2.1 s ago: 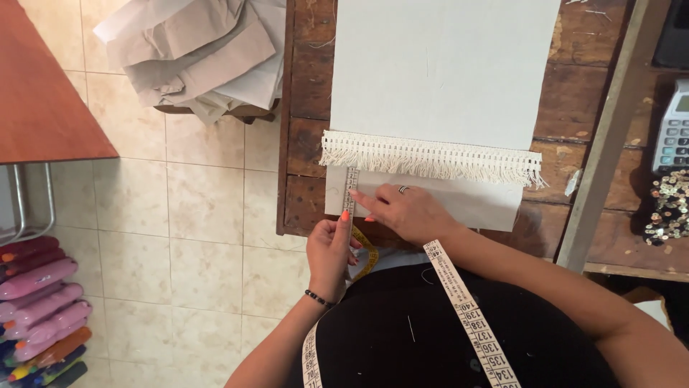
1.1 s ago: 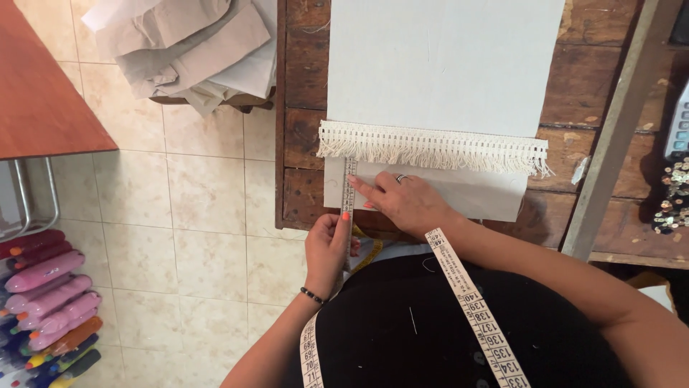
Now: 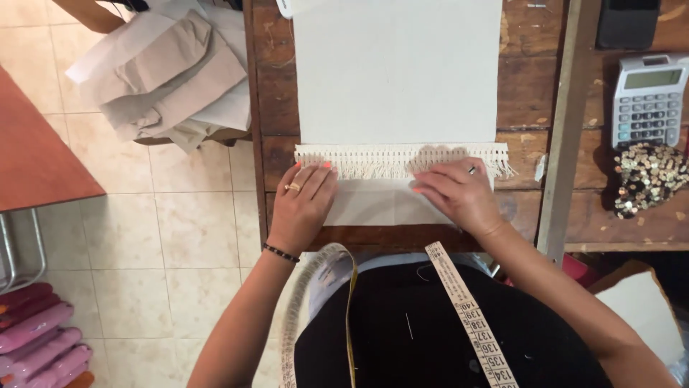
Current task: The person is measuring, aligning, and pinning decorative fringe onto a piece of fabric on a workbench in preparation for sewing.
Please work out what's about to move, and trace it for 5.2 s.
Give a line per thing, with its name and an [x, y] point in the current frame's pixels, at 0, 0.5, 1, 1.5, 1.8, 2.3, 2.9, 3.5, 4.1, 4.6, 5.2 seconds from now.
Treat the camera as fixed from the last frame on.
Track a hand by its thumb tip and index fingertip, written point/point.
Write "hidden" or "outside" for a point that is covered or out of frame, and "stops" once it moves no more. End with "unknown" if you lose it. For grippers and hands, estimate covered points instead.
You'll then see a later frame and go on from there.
left hand: [334, 183]/[335, 174] [323, 178]/[328, 170] [323, 181]/[327, 175] [301, 155]/[291, 144] [300, 158]/[296, 155] [301, 165]/[297, 165] [301, 160]/[299, 160] [299, 161]/[297, 161] [305, 158]/[298, 150] [388, 212]/[382, 169] [377, 202]/[365, 163]
right hand: [417, 186]/[416, 179] [415, 177]/[414, 173] [412, 179]/[413, 175] [482, 156]/[491, 142] [483, 159]/[493, 154] [492, 162]/[493, 155] [485, 154]/[488, 149] [484, 154]/[488, 146] [474, 157]/[482, 142] [395, 201]/[396, 156] [387, 206]/[387, 159]

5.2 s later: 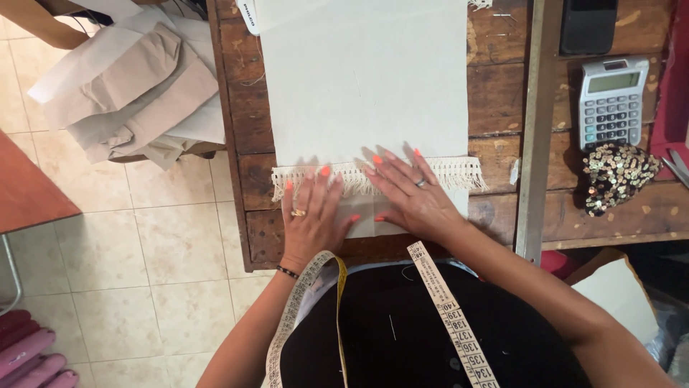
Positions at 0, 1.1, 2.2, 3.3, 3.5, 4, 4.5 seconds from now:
cream fringe trim strip: [368, 175] [367, 177] [369, 176] [380, 176] [386, 177] [376, 179] [372, 178]
left hand: [357, 215]/[342, 178] [337, 201]/[319, 161] [363, 213]/[355, 171] [396, 213]/[399, 170] [399, 214]/[403, 170] [416, 225]/[423, 181] [412, 222]/[415, 186]
right hand: [368, 219]/[364, 173] [358, 231]/[347, 198] [361, 220]/[362, 194] [400, 220]/[402, 192] [419, 223]/[420, 200] [465, 164]/[470, 155] [464, 168]/[472, 165]

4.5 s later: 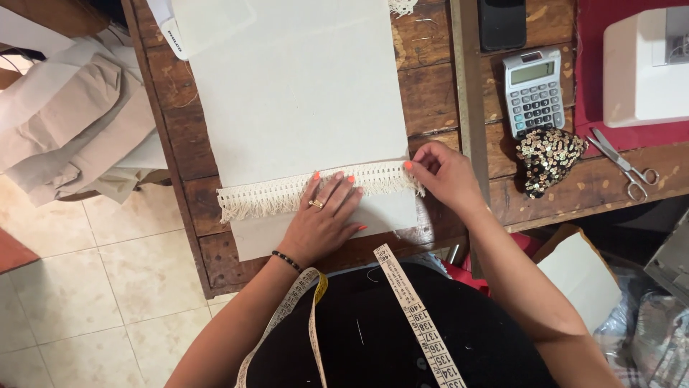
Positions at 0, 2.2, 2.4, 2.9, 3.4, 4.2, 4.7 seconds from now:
yellow and white measuring tape: [311, 276] [276, 310] [276, 348] [270, 259] [274, 250] stops
left hand: [367, 226]/[364, 190] outside outside [260, 305]/[268, 305] [267, 287]/[276, 295] stops
right hand: [409, 167]/[416, 163] outside/[464, 373] outside [249, 254]/[245, 243] [282, 263]/[264, 241] [282, 269]/[261, 244] [284, 269]/[263, 242]

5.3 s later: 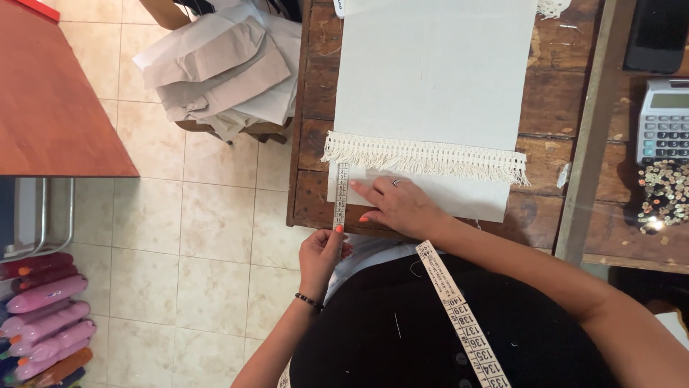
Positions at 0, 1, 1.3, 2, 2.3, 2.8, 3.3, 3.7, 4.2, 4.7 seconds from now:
yellow and white measuring tape: [341, 205] [388, 213] [442, 222] [391, 204] stops
right hand: [359, 219]/[351, 183] [521, 151]/[519, 137] [514, 158]/[515, 141] [478, 153]/[480, 146] [477, 152]/[481, 147] [477, 149]/[484, 146] [478, 148]/[484, 144] [513, 152]/[517, 143] [516, 154]/[522, 150] [493, 168]/[495, 133]

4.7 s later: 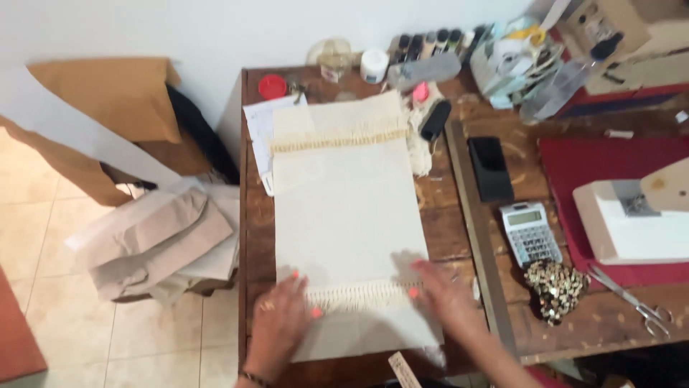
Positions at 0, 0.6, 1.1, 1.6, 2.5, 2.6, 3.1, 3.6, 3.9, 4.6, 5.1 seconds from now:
cream fringe trim strip: [362, 294] [361, 298] [361, 318] [371, 312] stops
yellow and white measuring tape: outside outside outside [332, 250] [334, 131] stops
off-white fabric panel: [348, 216] [349, 215] [351, 231] stops
left hand: [316, 309]/[305, 281] [341, 333]/[326, 297] [341, 360]/[328, 321] [371, 147]/[388, 186] [336, 152]/[348, 160] [340, 150]/[363, 163] [340, 160]/[359, 172] stops
right hand: [422, 295]/[413, 267] [396, 319]/[400, 277] [404, 341]/[399, 295] [548, 387]/[521, 363] [339, 107]/[334, 105] [337, 106]/[331, 100] [344, 149]/[333, 139] [343, 147]/[338, 141] [342, 143]/[340, 141] stops

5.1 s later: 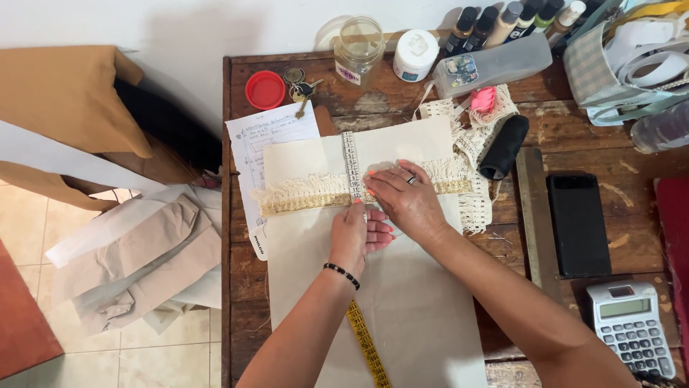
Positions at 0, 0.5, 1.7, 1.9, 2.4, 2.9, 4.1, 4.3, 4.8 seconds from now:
yellow and white measuring tape: [354, 183] [354, 183] [354, 185] [354, 185] [353, 185] [362, 293] outside outside outside
left hand: [362, 204]/[385, 217] [364, 207]/[386, 218] [361, 206]/[384, 218] [361, 205]/[384, 218] [360, 205]/[384, 218] [362, 196]/[385, 219] outside outside outside

